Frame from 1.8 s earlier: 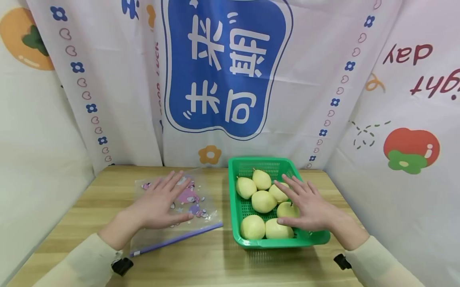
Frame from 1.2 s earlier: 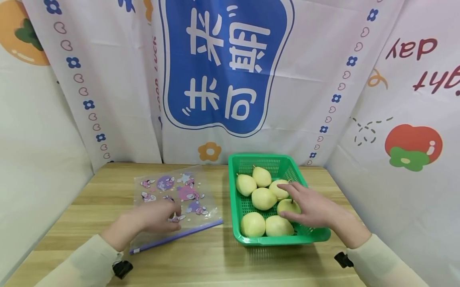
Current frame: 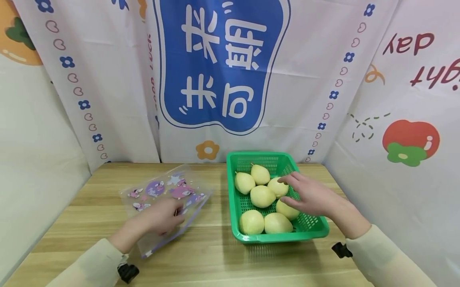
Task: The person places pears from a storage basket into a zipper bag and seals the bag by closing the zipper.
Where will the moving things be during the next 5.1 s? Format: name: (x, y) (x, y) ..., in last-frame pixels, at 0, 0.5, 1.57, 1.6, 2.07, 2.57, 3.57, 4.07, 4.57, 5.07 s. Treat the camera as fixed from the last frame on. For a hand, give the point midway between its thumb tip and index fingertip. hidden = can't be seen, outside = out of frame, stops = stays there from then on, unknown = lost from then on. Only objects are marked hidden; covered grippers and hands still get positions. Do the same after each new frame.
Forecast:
clear zipper bag with cartoon print: (165, 203) (183, 221) (211, 196) (210, 194) (212, 185) (206, 194) (209, 213) (212, 209) (202, 207) (201, 207)
left hand: (175, 217) (195, 198) (192, 171) (186, 167) (183, 166) (177, 157) (211, 176) (200, 172) stops
right hand: (273, 191) (262, 190) (247, 192) (248, 192) (248, 190) (243, 196) (234, 191) (238, 190) (239, 182) (266, 184)

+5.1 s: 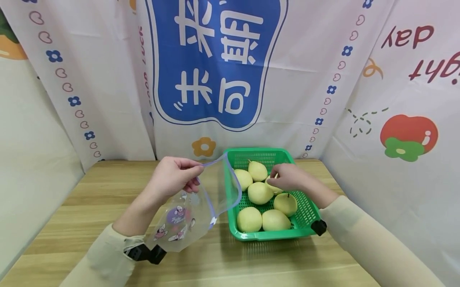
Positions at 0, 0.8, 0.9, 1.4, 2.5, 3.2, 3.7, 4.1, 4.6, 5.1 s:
yellow pear: (285, 204) (285, 204) (285, 204) (285, 203) (240, 168) (221, 189) (202, 208) stops
right hand: (263, 182) (275, 201) (275, 202) (275, 200) (234, 167) (208, 194) (215, 185) (239, 161) (247, 180) (248, 195)

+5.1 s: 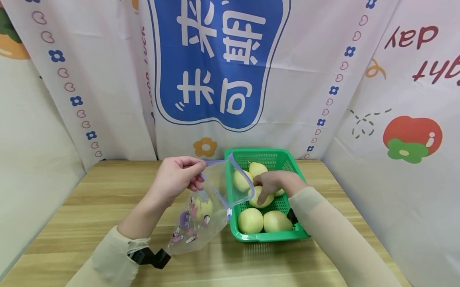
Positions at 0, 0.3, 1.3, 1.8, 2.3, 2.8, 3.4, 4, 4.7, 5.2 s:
yellow pear: (203, 210) (202, 209) (202, 209) (203, 207) (202, 207) (201, 206) (199, 202) stops
yellow pear: (261, 197) (260, 197) (258, 160) (252, 145) (231, 166) (223, 189) (207, 217) (196, 221) stops
right hand: (249, 196) (249, 196) (248, 158) (242, 142) (221, 165) (210, 191) (212, 187) (237, 158) (260, 170) (264, 183)

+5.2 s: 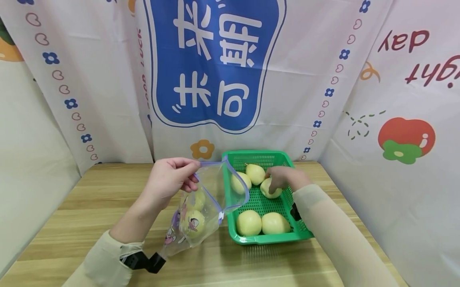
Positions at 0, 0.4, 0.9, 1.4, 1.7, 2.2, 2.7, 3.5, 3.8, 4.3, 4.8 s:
yellow pear: (271, 188) (270, 192) (268, 194) (257, 165) (256, 149) (231, 172) (224, 189) (209, 210) (207, 213) stops
right hand: (261, 184) (260, 191) (258, 192) (248, 165) (246, 147) (213, 171) (206, 190) (208, 192) (219, 171) (244, 157) (246, 176)

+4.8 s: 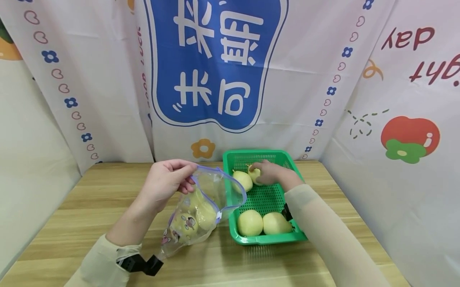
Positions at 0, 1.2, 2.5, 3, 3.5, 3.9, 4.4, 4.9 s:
yellow pear: (257, 175) (266, 178) (206, 223) stops
right hand: (247, 175) (251, 175) (217, 173) (235, 165) (234, 168) (230, 174) (232, 180) (241, 175)

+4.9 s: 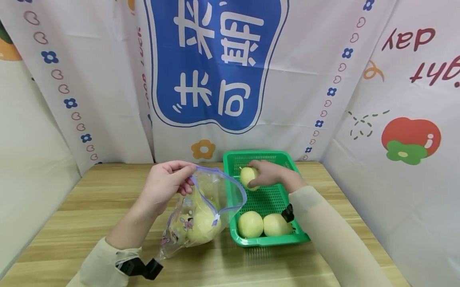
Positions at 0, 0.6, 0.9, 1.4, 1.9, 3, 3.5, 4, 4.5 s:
yellow pear: (249, 178) (249, 159) (229, 170) (211, 187) (206, 196) hidden hidden hidden hidden
yellow pear: (277, 225) (277, 225) (277, 225) (277, 225) (277, 225) (277, 225) (277, 226) (276, 219) (261, 188)
right hand: (241, 176) (239, 157) (219, 170) (202, 187) (209, 173) (253, 209) (260, 223) (266, 219) (251, 187)

